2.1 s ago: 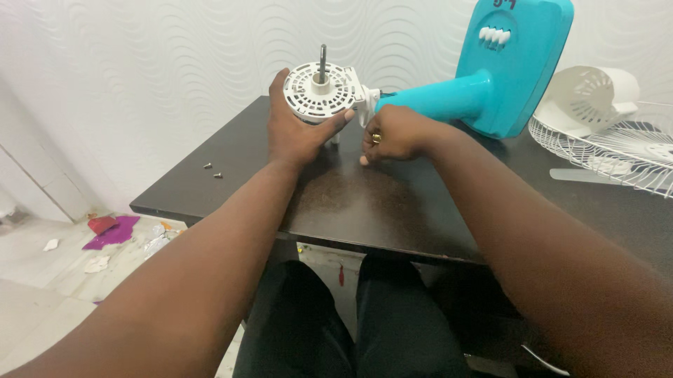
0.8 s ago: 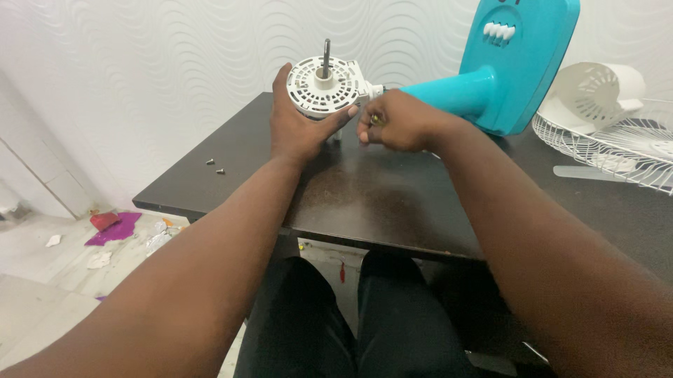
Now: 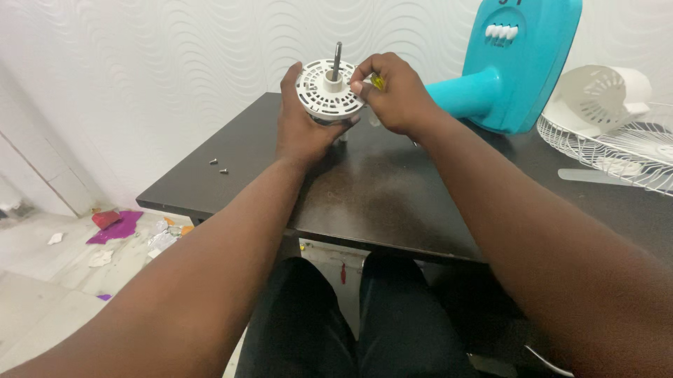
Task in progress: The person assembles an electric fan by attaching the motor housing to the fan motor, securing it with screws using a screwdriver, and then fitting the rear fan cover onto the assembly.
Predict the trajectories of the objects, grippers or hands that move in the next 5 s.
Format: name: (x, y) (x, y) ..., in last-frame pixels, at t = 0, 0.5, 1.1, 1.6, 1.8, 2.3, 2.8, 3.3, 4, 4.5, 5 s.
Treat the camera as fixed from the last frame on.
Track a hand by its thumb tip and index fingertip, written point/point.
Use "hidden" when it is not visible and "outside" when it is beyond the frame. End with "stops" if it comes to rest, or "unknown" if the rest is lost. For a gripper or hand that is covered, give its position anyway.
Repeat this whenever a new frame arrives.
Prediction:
yellow screwdriver: (377, 82) (377, 86) (373, 92) hidden hidden hidden hidden hidden hidden hidden (392, 95)
small metal screw: (351, 85) (350, 92) (345, 93) (338, 98) hidden hidden hidden hidden hidden hidden (338, 101)
left hand: (357, 119)/(295, 64) (355, 118)/(310, 67) (357, 116)/(314, 69) (356, 118)/(317, 77) stops
right hand: (353, 87)/(357, 84) (352, 97)/(356, 89) (348, 97)/(352, 88) (341, 102)/(342, 94) (341, 99)/(343, 96) (343, 99)/(340, 95) (342, 100)/(343, 96) (339, 100)/(348, 99) (345, 99)/(347, 95) (344, 99)/(347, 94) (371, 72)/(369, 57)

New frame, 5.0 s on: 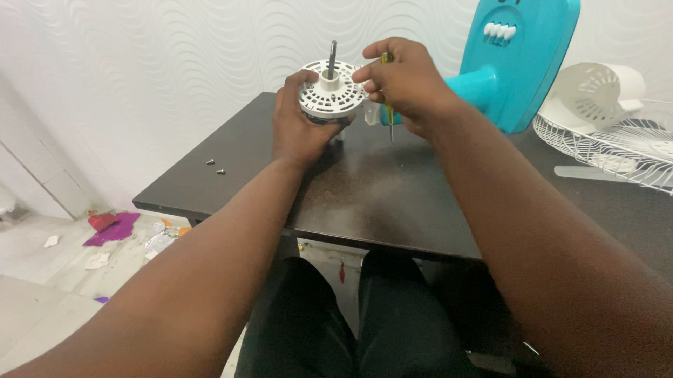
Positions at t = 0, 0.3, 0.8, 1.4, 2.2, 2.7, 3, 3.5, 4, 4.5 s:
yellow screwdriver: (388, 92) (375, 59) (355, 47) (351, 48) (346, 52) (346, 57) (347, 57) (340, 55) (338, 54) (347, 56)
right hand: (367, 70)/(364, 55) (364, 41)/(371, 29) (344, 28)/(352, 12) (344, 32)/(348, 2) (338, 41)/(341, 5) (337, 43)/(340, 12) (336, 44)/(337, 6) (333, 40)/(328, 0) (338, 49)/outside (337, 51)/(331, 6)

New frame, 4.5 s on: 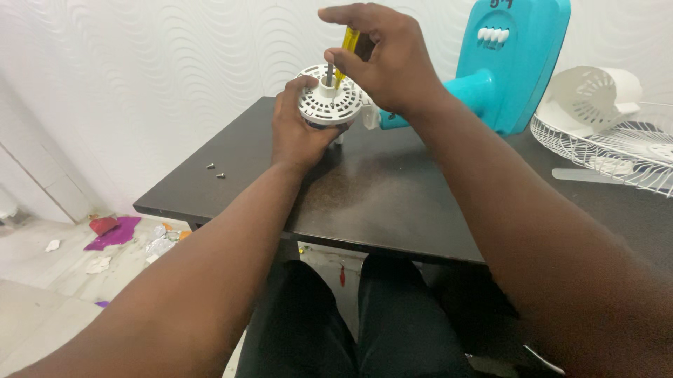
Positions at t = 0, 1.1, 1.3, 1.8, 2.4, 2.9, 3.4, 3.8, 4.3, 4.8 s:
yellow screwdriver: (344, 61) (336, 60) (341, 60) (338, 59) (382, 159) (369, 143) stops
small metal screw: (221, 176) (221, 176) (221, 176) (221, 176) (221, 176) (221, 176) (255, 140) (284, 109) (321, 70) (325, 73)
left hand: (350, 123)/(314, 81) (349, 123)/(312, 80) (349, 124)/(313, 81) (350, 123)/(311, 78) (347, 124)/(282, 71) (340, 131)/(293, 80) (231, 179)/(221, 172) (262, 121)/(253, 123) (312, 69)/(309, 68) (296, 69)/(301, 71)
right hand: (334, 56)/(327, 12) (331, 51)/(323, 4) (322, 57)/(324, 14) (318, 62)/(339, 27) (373, 98)/(376, 117) (354, 102)/(351, 106) (356, 100)/(352, 108) (356, 105)/(353, 107) (368, 96)/(355, 105) (372, 100)/(359, 103)

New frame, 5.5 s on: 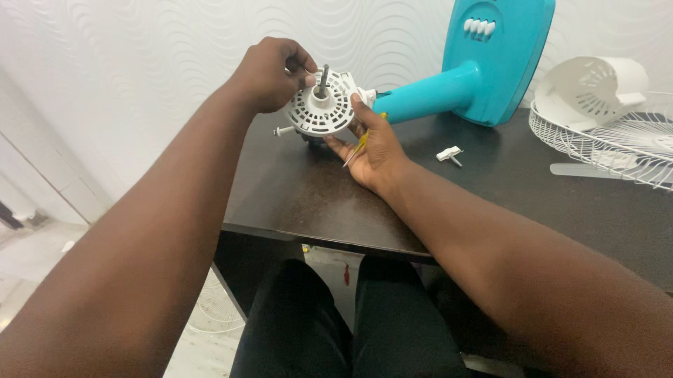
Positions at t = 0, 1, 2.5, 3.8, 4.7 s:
yellow screwdriver: (364, 140) (363, 140) (362, 137) (337, 49) (333, 44)
left hand: (310, 81)/(309, 71) (319, 78)/(308, 82) (328, 144)/(303, 89) (335, 142)/(302, 90) (334, 143)/(299, 89)
right hand: (355, 96)/(349, 99) (357, 95)/(352, 100) (376, 98)/(351, 99) (335, 45)/(341, 39) (324, 43)/(338, 33)

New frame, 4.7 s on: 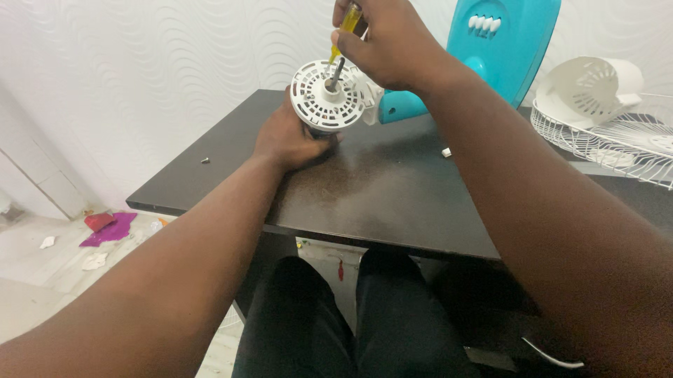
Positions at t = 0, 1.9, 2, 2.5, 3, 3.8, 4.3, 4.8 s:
yellow screwdriver: (342, 37) (336, 44) (333, 44) (337, 45) (338, 43) (390, 149) (370, 119) (380, 117)
left hand: (339, 138)/(303, 83) (341, 139)/(306, 86) (341, 139)/(307, 87) (341, 140)/(308, 87) (340, 140)/(307, 87) (340, 137)/(303, 83) (323, 139)/(296, 84) (259, 135)/(247, 108)
right hand: (333, 35)/(347, 25) (323, 19)/(340, 24) (324, 22)/(339, 32) (331, 21)/(348, 13) (327, 28)/(347, 26) (399, 67)/(392, 96) (343, 105)/(341, 114) (344, 115)/(347, 111)

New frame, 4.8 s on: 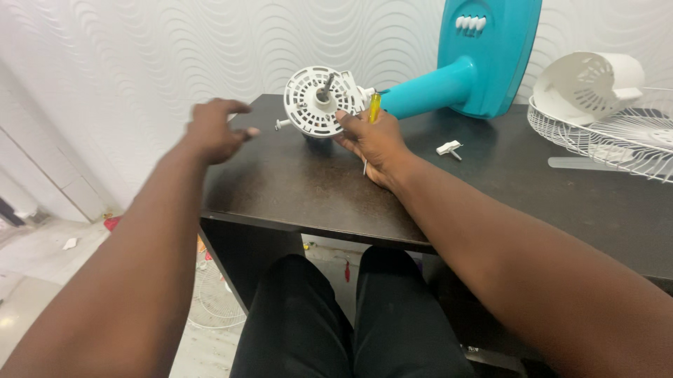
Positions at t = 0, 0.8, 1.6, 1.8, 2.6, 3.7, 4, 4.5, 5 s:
teal fan with white motor housing: (321, 102) (315, 104) (337, 102) (333, 112) (315, 111) stops
left hand: (256, 136)/(245, 110) (228, 160)/(232, 157) (336, 101)/(328, 90) (340, 69)/(337, 60) (329, 91)/(324, 78) (328, 102)/(327, 94) (328, 101)/(327, 94) (335, 106)/(322, 92) (328, 103)/(324, 90)
right hand: (338, 115)/(341, 111) (337, 124)/(360, 116) (335, 123)/(350, 110) (336, 125)/(354, 114) (335, 126)/(357, 117) (338, 124)/(356, 110) (339, 123)/(361, 117) stops

